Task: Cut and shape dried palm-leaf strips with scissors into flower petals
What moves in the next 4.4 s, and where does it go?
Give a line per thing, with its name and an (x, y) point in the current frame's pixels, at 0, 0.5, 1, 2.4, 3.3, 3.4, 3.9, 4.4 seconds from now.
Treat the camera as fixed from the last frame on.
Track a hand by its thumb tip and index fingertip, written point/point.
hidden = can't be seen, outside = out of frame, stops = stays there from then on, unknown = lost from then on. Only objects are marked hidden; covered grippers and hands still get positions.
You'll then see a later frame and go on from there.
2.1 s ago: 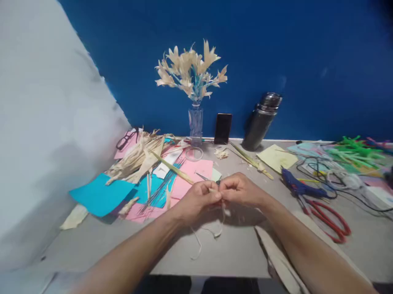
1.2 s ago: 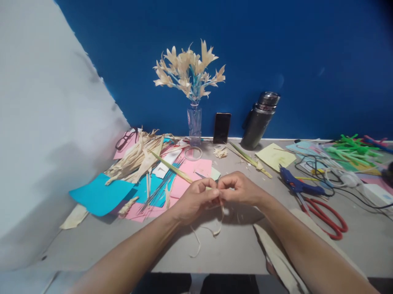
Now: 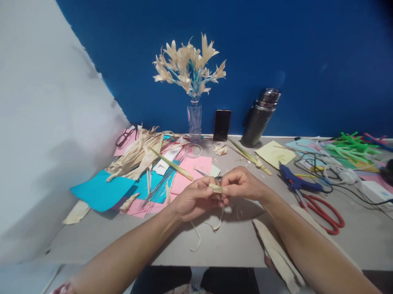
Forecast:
black-handled scissors: (213, 178) (213, 178) hidden (219, 169) (210, 187) (210, 187) (211, 188) (212, 192)
short pale palm-leaf piece: (216, 189) (214, 176) (209, 176) (198, 162) (191, 175) (192, 175) (191, 176) (189, 180)
left hand: (215, 190)/(213, 194) (204, 172)/(204, 179) (210, 172)/(206, 177) (197, 170)/(193, 170) (190, 175)/(183, 175) (190, 174)/(183, 175) (190, 175)/(184, 176) (186, 179)/(179, 178)
right hand: (221, 191)/(226, 199) (217, 182)/(219, 189) (211, 180)/(211, 187) (220, 173)/(218, 170) (216, 203)/(216, 204) (216, 204)/(216, 205) (214, 204)/(219, 205) (214, 211)/(220, 208)

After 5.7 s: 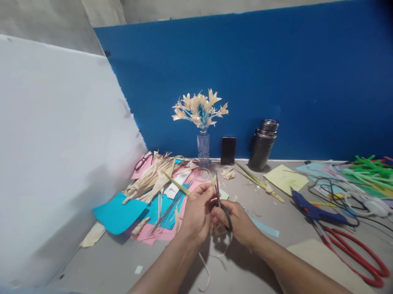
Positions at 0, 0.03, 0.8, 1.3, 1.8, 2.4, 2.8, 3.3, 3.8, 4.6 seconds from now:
black-handled scissors: (220, 204) (220, 204) (218, 206) (218, 206) (218, 206) (218, 206) (218, 206) (218, 220) (218, 223) (218, 225)
short pale palm-leaf piece: (214, 182) (214, 182) (211, 182) (209, 183) (209, 183) (206, 183) (201, 184) (196, 201) (195, 203) (193, 206)
left hand: (217, 188)/(212, 191) (218, 189)/(212, 192) (216, 189)/(209, 195) (214, 189)/(208, 196) (214, 189)/(206, 196) (210, 192)/(203, 196) (202, 192)/(196, 193) (193, 200)/(188, 201) (192, 203)/(187, 202) (189, 207)/(186, 203)
right hand: (212, 211)/(214, 220) (213, 210)/(214, 219) (211, 211)/(215, 223) (209, 212)/(217, 225) (209, 214)/(217, 226) (210, 215)/(220, 228) (210, 214)/(220, 228) (223, 235)/(226, 247) (218, 239)/(228, 247) (217, 249)/(228, 251)

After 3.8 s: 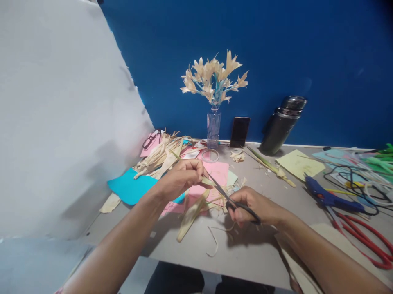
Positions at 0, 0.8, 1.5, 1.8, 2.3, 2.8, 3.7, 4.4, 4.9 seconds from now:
black-handled scissors: (230, 201) (228, 203) (228, 207) (230, 186) (252, 173) (253, 174) (227, 190) stops
short pale palm-leaf piece: (208, 181) (205, 184) (201, 190) (208, 168) (236, 175) (239, 177) (216, 172) stops
left hand: (204, 181)/(199, 180) (201, 185)/(197, 181) (198, 189)/(193, 185) (207, 169)/(200, 172) (237, 181)/(227, 186) (242, 183)/(232, 186) (217, 175)/(214, 176) stops
right hand: (232, 216)/(238, 223) (229, 225)/(238, 226) (226, 227)/(239, 227) (225, 199)/(229, 207) (235, 183)/(235, 180) (236, 186)/(239, 183) (224, 199)/(229, 213) (222, 198)/(230, 211) (222, 198)/(232, 212)

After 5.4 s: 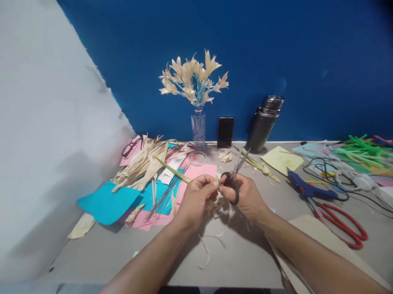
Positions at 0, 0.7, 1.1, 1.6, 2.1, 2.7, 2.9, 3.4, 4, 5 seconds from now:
black-handled scissors: (233, 175) (231, 180) (233, 178) (225, 181) (224, 195) (221, 197) (221, 201) (224, 203) stops
short pale palm-leaf piece: (218, 185) (217, 193) (216, 185) (208, 175) (213, 181) (219, 188) (217, 181) (223, 186) (217, 188) (219, 189)
left hand: (221, 182)/(213, 187) (218, 189)/(216, 193) (224, 187)/(217, 194) (213, 181)/(210, 185) (220, 192)/(217, 197) (223, 186)/(214, 190) (219, 184)/(213, 188) (228, 192)/(221, 194) (222, 191)/(216, 195) (221, 194)/(216, 196)
right hand: (217, 190)/(222, 183) (219, 198)/(222, 191) (219, 193)/(223, 188) (225, 189)/(235, 190) (228, 201)/(228, 199) (229, 203)/(230, 202) (230, 205)/(232, 207) (223, 189)/(225, 186) (217, 192)/(221, 187) (222, 187)/(222, 188)

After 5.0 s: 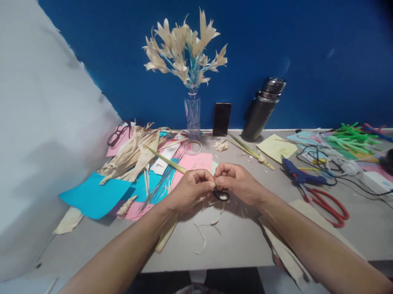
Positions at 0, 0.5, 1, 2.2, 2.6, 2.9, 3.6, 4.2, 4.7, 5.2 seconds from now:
right hand: (219, 178)/(218, 179) (225, 173)/(219, 178) (226, 173)/(220, 179) (225, 176)/(220, 176) (222, 183)/(227, 177) (228, 185)/(232, 179) (216, 182)/(221, 180) (216, 182)/(220, 181) (215, 183)/(218, 182) (214, 187)/(219, 181)

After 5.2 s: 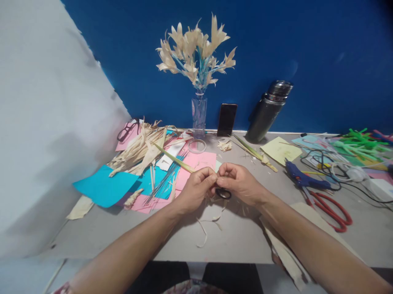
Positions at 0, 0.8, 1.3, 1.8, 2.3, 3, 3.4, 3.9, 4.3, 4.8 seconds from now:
short pale palm-leaf piece: (217, 178) (219, 170) (217, 168) (218, 171) (217, 174) (218, 183) (218, 185) (219, 179) (218, 176) (218, 175)
left hand: (220, 175)/(214, 185) (221, 177)/(215, 175) (220, 176)/(215, 179) (219, 175)/(214, 180) (218, 174)/(212, 179) (219, 177)/(213, 182) (221, 179)/(215, 182) (222, 182)/(215, 183) (217, 181)/(217, 182) (220, 178)/(218, 177)
right hand: (218, 183)/(223, 178) (218, 170)/(222, 175) (216, 173)/(217, 175) (217, 171)/(220, 177) (218, 178)/(220, 184) (217, 179)/(220, 184) (219, 179)/(223, 182) (220, 177)/(223, 182) (220, 178)/(223, 181) (218, 174)/(221, 179)

